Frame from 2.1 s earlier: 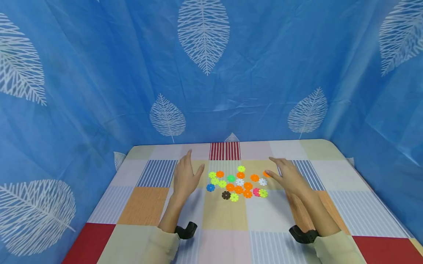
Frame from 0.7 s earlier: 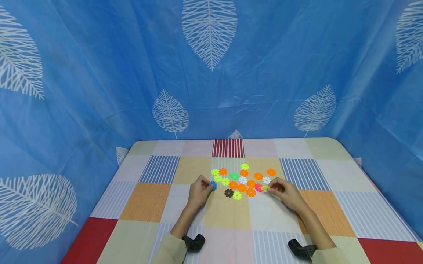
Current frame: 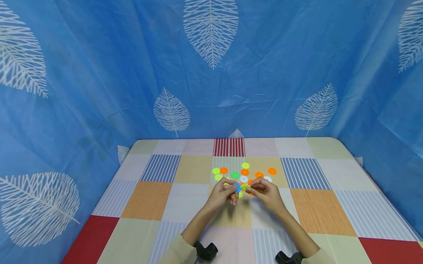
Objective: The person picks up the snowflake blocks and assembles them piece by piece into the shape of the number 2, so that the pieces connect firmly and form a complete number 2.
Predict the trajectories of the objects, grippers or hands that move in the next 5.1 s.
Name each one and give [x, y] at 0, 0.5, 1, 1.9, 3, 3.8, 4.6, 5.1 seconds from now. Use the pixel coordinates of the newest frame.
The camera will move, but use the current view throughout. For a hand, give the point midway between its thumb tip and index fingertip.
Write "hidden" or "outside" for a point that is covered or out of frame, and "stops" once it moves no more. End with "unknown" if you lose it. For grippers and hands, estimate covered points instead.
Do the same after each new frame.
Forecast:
blue snowflake block: [237, 188] [236, 188] [200, 165] [228, 178] [233, 184] [229, 195] stops
yellow snowflake block: [245, 187] [243, 188] [206, 161] [234, 176] [238, 183] [232, 190] stops
yellow snowflake block: [218, 177] [218, 177] [231, 177] [255, 179] [245, 183] [237, 185] stops
yellow snowflake block: [216, 171] [216, 171] [215, 172] [253, 171] [253, 171] [253, 171] [249, 176] [242, 182]
orange snowflake block: [224, 170] [224, 170] [238, 171] [262, 172] stops
white snowflake block: [244, 179] [244, 179] [245, 178] hidden [278, 182] stops
left hand: [239, 185] [237, 185] [199, 163] [228, 175] [234, 182] stops
right hand: [252, 190] [247, 190] [217, 173] [253, 180] [247, 181] [241, 183] [252, 177] [244, 185]

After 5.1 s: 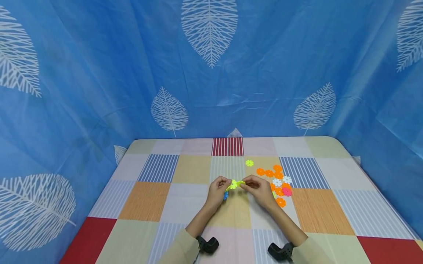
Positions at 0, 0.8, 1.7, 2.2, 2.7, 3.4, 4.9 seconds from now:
blue snowflake block: [225, 196] [227, 196] [227, 197] [227, 199] [228, 201] [226, 208] [226, 213]
yellow snowflake block: [228, 189] [229, 189] [229, 191] [229, 191] [230, 194] [225, 201] [226, 205]
yellow snowflake block: [233, 185] [233, 184] [233, 185] [233, 186] [233, 186] [226, 194] [228, 197]
yellow snowflake block: [241, 183] [239, 182] [240, 182] [238, 184] [237, 183] [228, 187] [232, 190]
orange snowflake block: [260, 172] [261, 171] [247, 181] [244, 183] [243, 180] [232, 181] [236, 187]
yellow snowflake block: [249, 163] [249, 163] [249, 163] [249, 163] [249, 163] [248, 163] [243, 186]
right hand: [243, 185] [256, 170] [249, 179] [247, 180] [245, 178] [251, 160] [246, 189]

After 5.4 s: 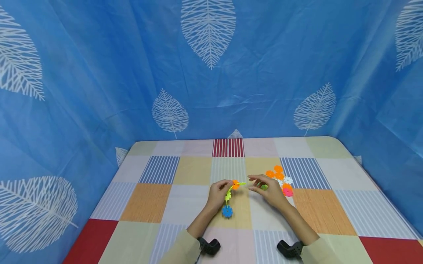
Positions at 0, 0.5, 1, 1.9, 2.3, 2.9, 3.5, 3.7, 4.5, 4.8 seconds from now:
blue snowflake block: [227, 212] [228, 211] [227, 212] [232, 213] [238, 216] [239, 220] [238, 221] [239, 221] [238, 223] [242, 220]
yellow snowflake block: [227, 204] [228, 203] [227, 204] [230, 205] [234, 209] [233, 215] [233, 215] [234, 215] [233, 217] [236, 215]
yellow snowflake block: [228, 196] [228, 196] [227, 196] [229, 197] [230, 202] [227, 208] stops
yellow snowflake block: [231, 189] [230, 188] [231, 189] [231, 189] [231, 194] [228, 201] stops
orange snowflake block: [235, 185] [234, 184] [235, 185] [235, 184] [234, 188] [230, 194] stops
yellow snowflake block: [242, 183] [240, 182] [241, 183] [241, 183] [239, 184] [234, 188] stops
yellow snowflake block: [264, 186] [265, 184] [249, 184] [247, 181] [244, 180] [238, 184] [238, 184] [238, 184] [239, 186] [237, 183]
green snowflake block: [260, 184] [260, 184] hidden hidden hidden [261, 180] [258, 182] [251, 184] [245, 187] [243, 183]
right hand: [251, 183] [265, 185] [253, 182] [250, 181] [249, 180] [262, 179] [261, 184] [254, 186] [248, 188] [247, 184]

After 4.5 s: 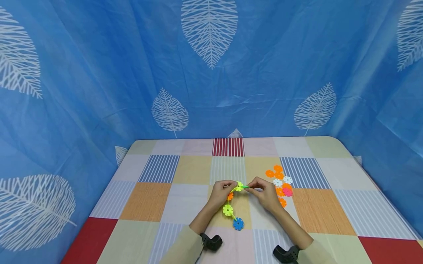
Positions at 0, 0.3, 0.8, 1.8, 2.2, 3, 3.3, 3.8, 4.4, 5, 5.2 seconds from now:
blue snowflake block: [238, 224] [242, 221] [249, 202] [246, 208] [245, 210] [244, 216] [243, 218] [243, 219] [243, 220] [245, 216] [253, 217]
yellow snowflake block: [233, 217] [236, 215] [241, 201] [239, 207] [238, 208] [237, 213] [237, 214] [236, 215] [236, 217] [239, 214] [245, 216]
yellow snowflake block: [228, 210] [230, 209] [233, 201] [232, 205] [231, 206] [230, 209] [229, 210] [229, 211] [229, 212] [231, 210] [237, 214]
yellow snowflake block: [234, 190] [232, 188] [224, 182] [226, 185] [226, 186] [229, 188] hidden hidden hidden hidden hidden
yellow snowflake block: [239, 186] [237, 183] [226, 176] [228, 178] [228, 179] [231, 182] [233, 183] [232, 184] [233, 185] [232, 183] [233, 189]
green snowflake block: [245, 187] [243, 183] [230, 173] hidden hidden hidden hidden [238, 183] stops
brown snowflake block: [268, 194] [268, 194] [268, 194] [268, 194] [269, 196] [256, 183] [246, 180] [246, 183] [245, 183] [243, 178] [242, 179]
left hand: [239, 185] [236, 182] [225, 176] [228, 180] [229, 181] [232, 184] stops
right hand: [249, 189] [247, 184] [247, 198] [271, 187] [271, 194] [258, 181] [249, 179] [249, 180] stops

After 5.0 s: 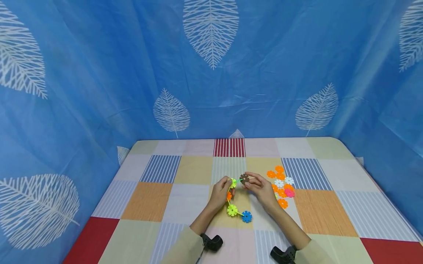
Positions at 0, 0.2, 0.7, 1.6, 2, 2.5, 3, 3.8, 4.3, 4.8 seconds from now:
blue snowflake block: [247, 216] [254, 217] [256, 221] [259, 216] [260, 216] [258, 220] [258, 216] [258, 219] stops
yellow snowflake block: [240, 214] [246, 217] [248, 221] [253, 217] [253, 218] [251, 221] [251, 217] [251, 220] stops
yellow snowflake block: [232, 210] [238, 215] [240, 221] [245, 219] [245, 219] [243, 223] [243, 218] [243, 222] stops
yellow snowflake block: [229, 203] [234, 209] [234, 216] [238, 215] [239, 216] [236, 218] [236, 215] [237, 217] stops
orange snowflake block: [229, 196] [230, 201] [228, 210] [232, 210] [232, 211] [230, 213] [230, 210] [231, 212] stops
yellow snowflake block: [233, 183] [234, 189] [230, 197] [230, 196] [230, 197] [230, 198] [229, 196] [230, 198] stops
green snowflake block: [239, 183] [238, 184] [232, 191] [232, 188] [232, 189] [233, 192] [231, 188] [233, 190] stops
brown snowflake block: [244, 178] [243, 179] [236, 185] [235, 183] [236, 183] [237, 187] [234, 183] [236, 185] stops
yellow snowflake block: [272, 197] [272, 197] [272, 197] [250, 183] [243, 182] [242, 186] [240, 181] [243, 184] stops
orange snowflake block: [272, 187] [272, 187] [272, 187] [272, 187] [272, 187] [272, 187] [272, 187] [254, 184] [250, 185] [249, 185]
right hand: [247, 179] [247, 180] [256, 185] [254, 184] [246, 183] [246, 187] [273, 186] [256, 181] [253, 184] [251, 184]

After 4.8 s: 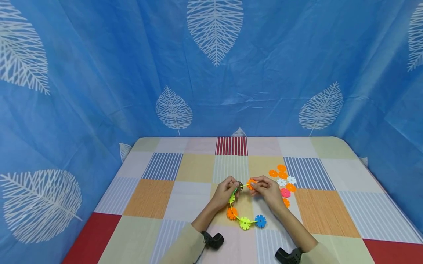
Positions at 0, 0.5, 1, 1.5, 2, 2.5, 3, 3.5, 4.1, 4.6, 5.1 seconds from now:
yellow snowflake block: [232, 198] [232, 198] [231, 198] [231, 198] [231, 197] [231, 198] [231, 198] [228, 203] stops
pink snowflake block: [285, 193] [285, 192] [284, 192] [278, 186] [261, 186] [262, 187] [258, 188] [255, 188] stops
orange snowflake block: [286, 203] [286, 203] [286, 203] [286, 203] hidden hidden hidden hidden [283, 202] [272, 193] [260, 189]
left hand: [240, 186] [240, 187] [240, 186] [240, 186] [240, 186] [240, 186] [241, 187] [247, 185] [250, 190] stops
right hand: [253, 183] [261, 183] [288, 193] [279, 187] [263, 188] [262, 189] [261, 192] [257, 192] [284, 198] [275, 193] [262, 187]

